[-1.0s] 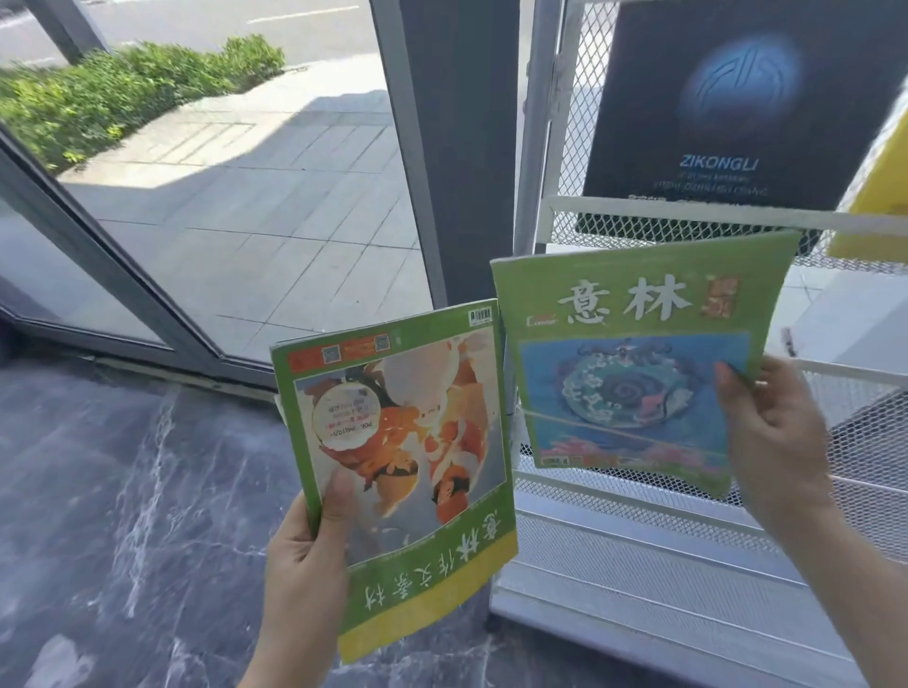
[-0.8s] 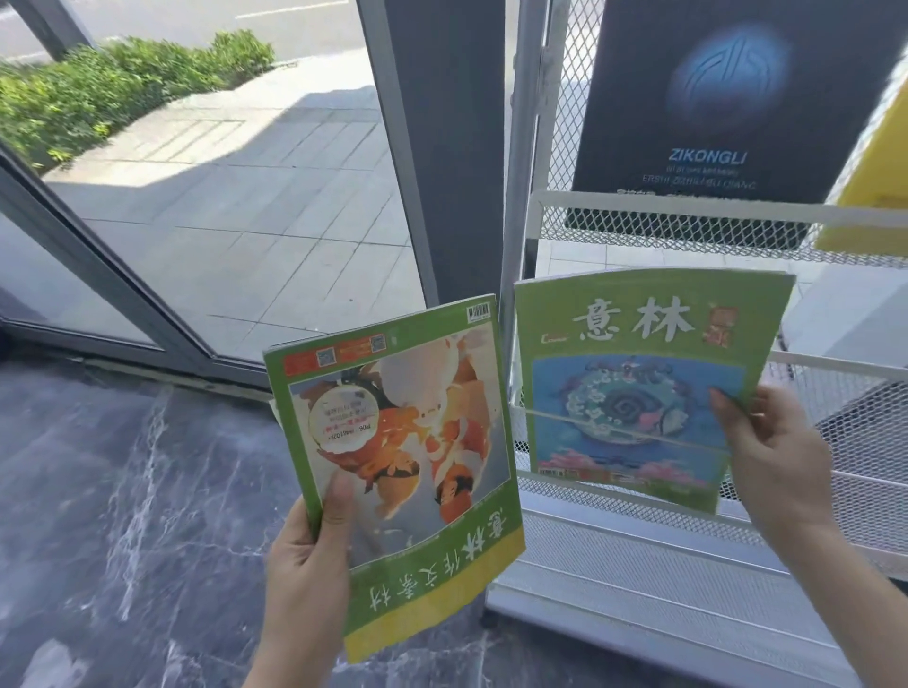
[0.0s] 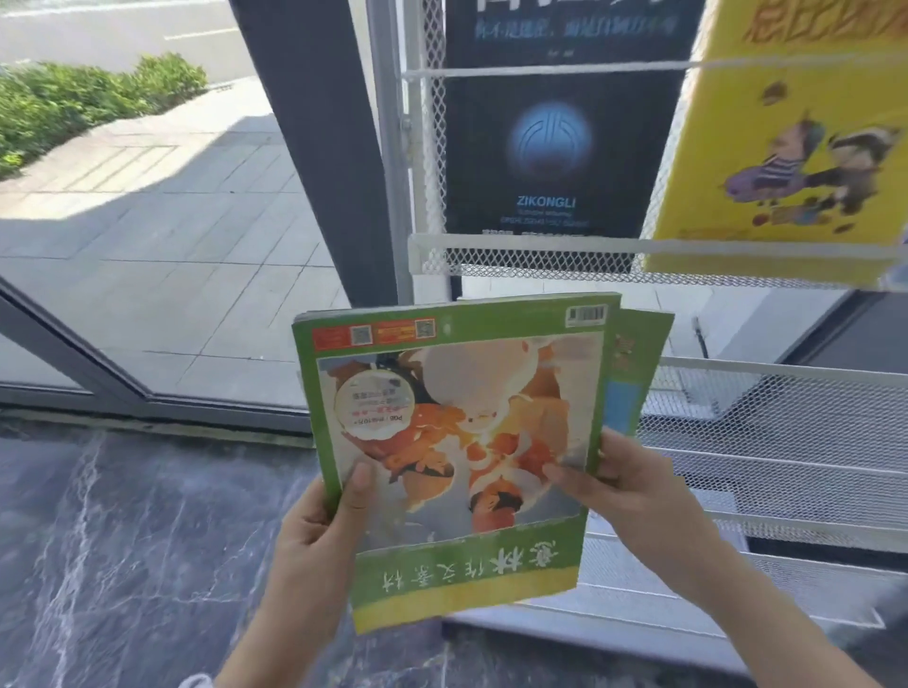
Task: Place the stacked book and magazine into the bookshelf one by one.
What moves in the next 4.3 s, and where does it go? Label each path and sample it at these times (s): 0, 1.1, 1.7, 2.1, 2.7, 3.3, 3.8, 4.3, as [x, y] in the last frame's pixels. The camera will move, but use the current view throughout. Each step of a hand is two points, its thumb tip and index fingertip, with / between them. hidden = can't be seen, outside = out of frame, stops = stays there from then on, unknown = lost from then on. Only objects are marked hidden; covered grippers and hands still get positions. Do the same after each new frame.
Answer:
green and yellow magazine with orange cover picture: [457, 457] [777, 419] [779, 416] [808, 385] stops
left hand: [376, 505]/[401, 456] [695, 402]/[689, 390] [682, 384]/[670, 376] [885, 334]/[899, 323] outside outside unknown
right hand: [546, 470]/[534, 443] [850, 436]/[841, 420] [847, 430]/[847, 426] outside outside unknown

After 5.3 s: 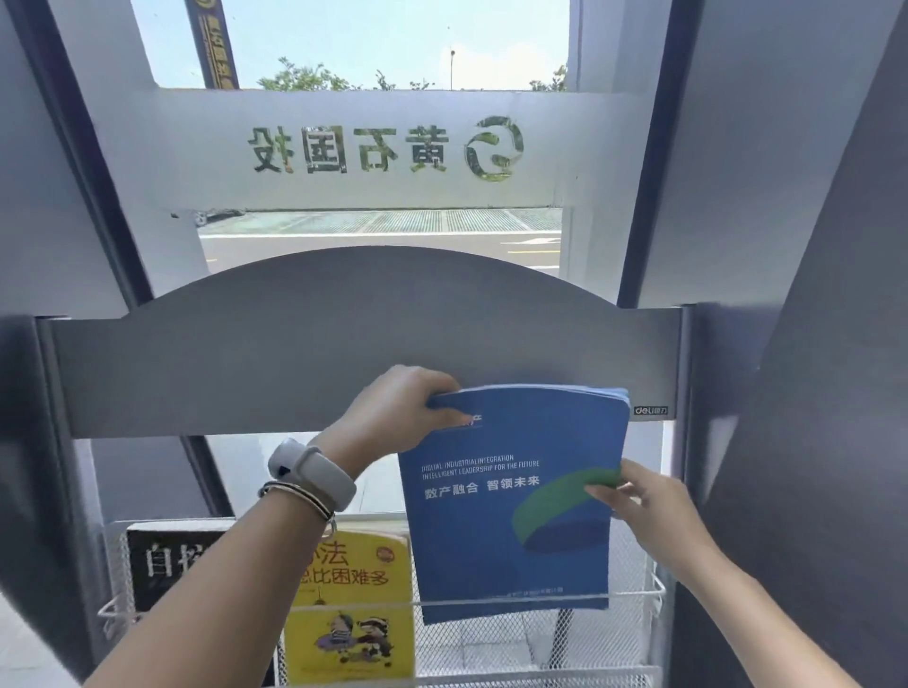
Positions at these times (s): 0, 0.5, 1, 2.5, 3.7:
blue brochure with green swirl: [511, 504] [525, 560] [526, 541] stops
left hand: [471, 412]/[457, 411] [478, 455]/[479, 452] [360, 585]/[364, 554] outside outside
right hand: [587, 487]/[582, 485] [593, 553]/[591, 557] [536, 645]/[537, 639] outside outside

